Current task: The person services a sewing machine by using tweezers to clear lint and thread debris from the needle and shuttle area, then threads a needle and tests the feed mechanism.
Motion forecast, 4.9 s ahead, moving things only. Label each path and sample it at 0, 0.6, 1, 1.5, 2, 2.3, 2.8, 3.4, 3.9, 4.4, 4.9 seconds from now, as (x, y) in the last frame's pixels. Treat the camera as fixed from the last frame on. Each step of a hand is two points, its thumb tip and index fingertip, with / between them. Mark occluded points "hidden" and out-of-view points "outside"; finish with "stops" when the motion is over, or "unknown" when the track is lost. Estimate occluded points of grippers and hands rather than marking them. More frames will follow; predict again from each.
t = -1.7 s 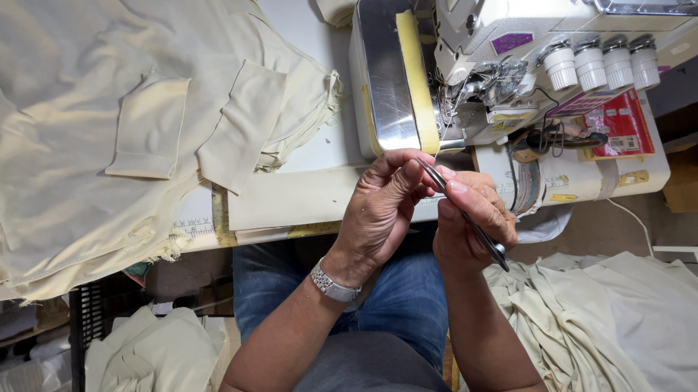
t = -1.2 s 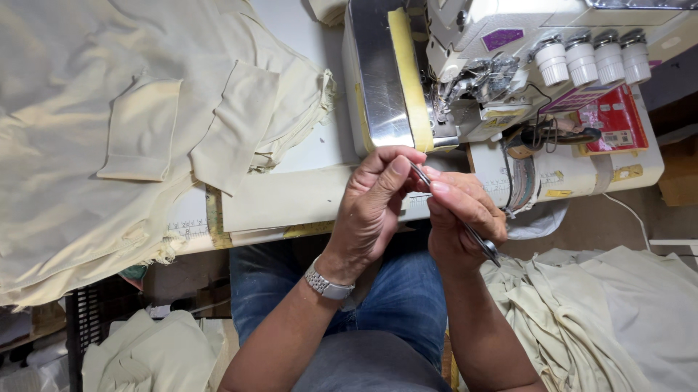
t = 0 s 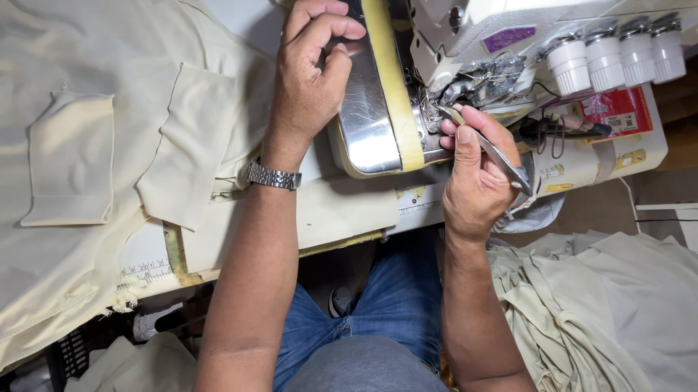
metal tweezers: (487, 147) (487, 149) (486, 149) (487, 149) (486, 147) (488, 146) (488, 146) (487, 144) (486, 143) (486, 144) (487, 165)
left hand: (334, 51)/(360, 37) (330, 51)/(359, 43) (330, 52)/(359, 45) (331, 54)/(359, 46) (329, 55)/(359, 48) (332, 56)/(359, 49) (331, 55)/(359, 48) (330, 54)/(359, 48) (331, 54)/(360, 48) (331, 55)/(359, 45) (404, 119)/(433, 113)
right hand: (468, 128)/(471, 113) (465, 127)/(468, 113) (465, 126)/(467, 113) (467, 126)/(466, 112) (466, 125)/(465, 111) (466, 123)/(465, 110) (467, 123)/(465, 111) (466, 121)/(464, 109) (466, 120)/(464, 107) (469, 121)/(467, 111) (464, 140)/(465, 128)

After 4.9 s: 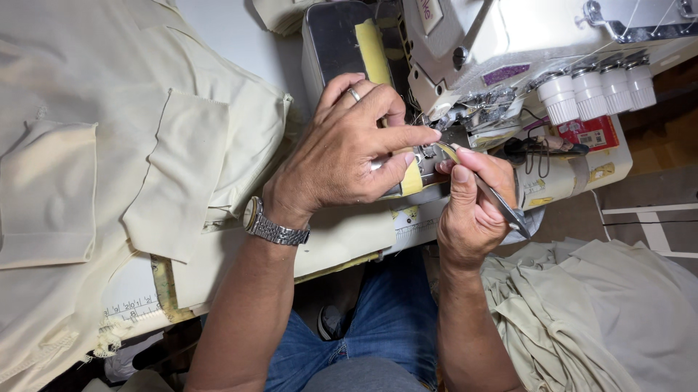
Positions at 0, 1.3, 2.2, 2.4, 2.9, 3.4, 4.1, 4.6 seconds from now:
metal tweezers: (485, 188) (480, 169) (479, 167) (478, 166) (477, 165) (477, 165) (479, 163) (482, 162)
left hand: (404, 146)/(433, 140) (371, 107)/(392, 108) stops
right hand: (462, 165)/(462, 153) (461, 144)/(458, 132) (460, 142)/(458, 129) stops

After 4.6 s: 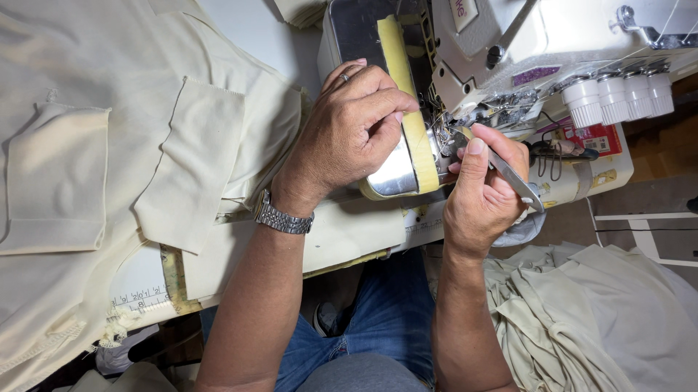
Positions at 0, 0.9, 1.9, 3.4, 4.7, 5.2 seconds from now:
metal tweezers: (501, 166) (497, 166) (497, 167) (502, 163) (474, 189) (457, 180)
right hand: (481, 141)/(476, 130) (479, 140)/(476, 128) (481, 144)/(477, 131) (482, 138)/(477, 127) (470, 180)/(457, 167) (452, 183)/(451, 151)

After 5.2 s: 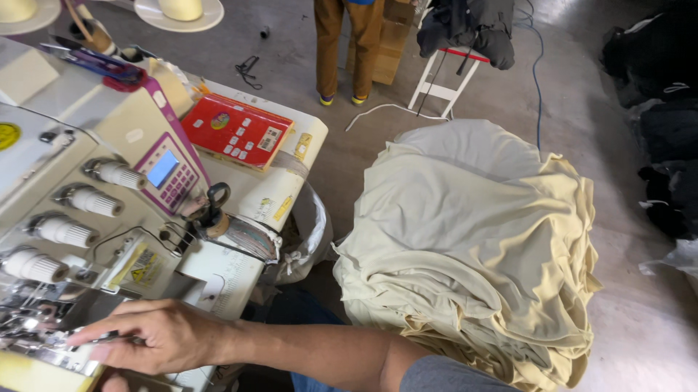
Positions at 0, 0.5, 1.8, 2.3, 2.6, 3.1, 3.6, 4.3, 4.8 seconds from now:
metal tweezers: (115, 340) (145, 314) hidden hidden (123, 332) (176, 315) (189, 309) (180, 302) (180, 338)
right hand: (104, 354)/(77, 336) (120, 330)/(98, 322) (118, 362)/(83, 320) (107, 365)/(80, 352) (103, 336)/(70, 333) (152, 327)/(138, 319) (162, 320)/(154, 315) (148, 319)/(131, 317) (145, 374)/(159, 378)

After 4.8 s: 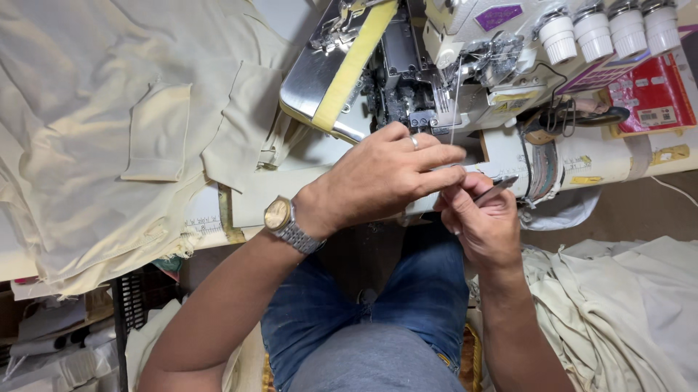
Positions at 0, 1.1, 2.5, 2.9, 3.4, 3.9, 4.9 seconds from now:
metal tweezers: (491, 192) (481, 218) (458, 218) (498, 182) (493, 132) (488, 124) (477, 122)
white sewing thread: (453, 136) (429, 141) (435, 144) (431, 144) (437, 128) hidden hidden
left hand: (438, 177)/(461, 174) (411, 158)/(421, 158) (415, 168)/(425, 163) (378, 144)/(367, 101) (410, 65)/(426, 36) (429, 65)/(441, 45) (422, 65)/(438, 46)
right hand: (449, 184)/(442, 194) (446, 208)/(452, 191) (431, 200)/(439, 191) (478, 171)/(481, 158) (475, 112)/(474, 100) (470, 102)/(467, 91) (463, 103)/(466, 91)

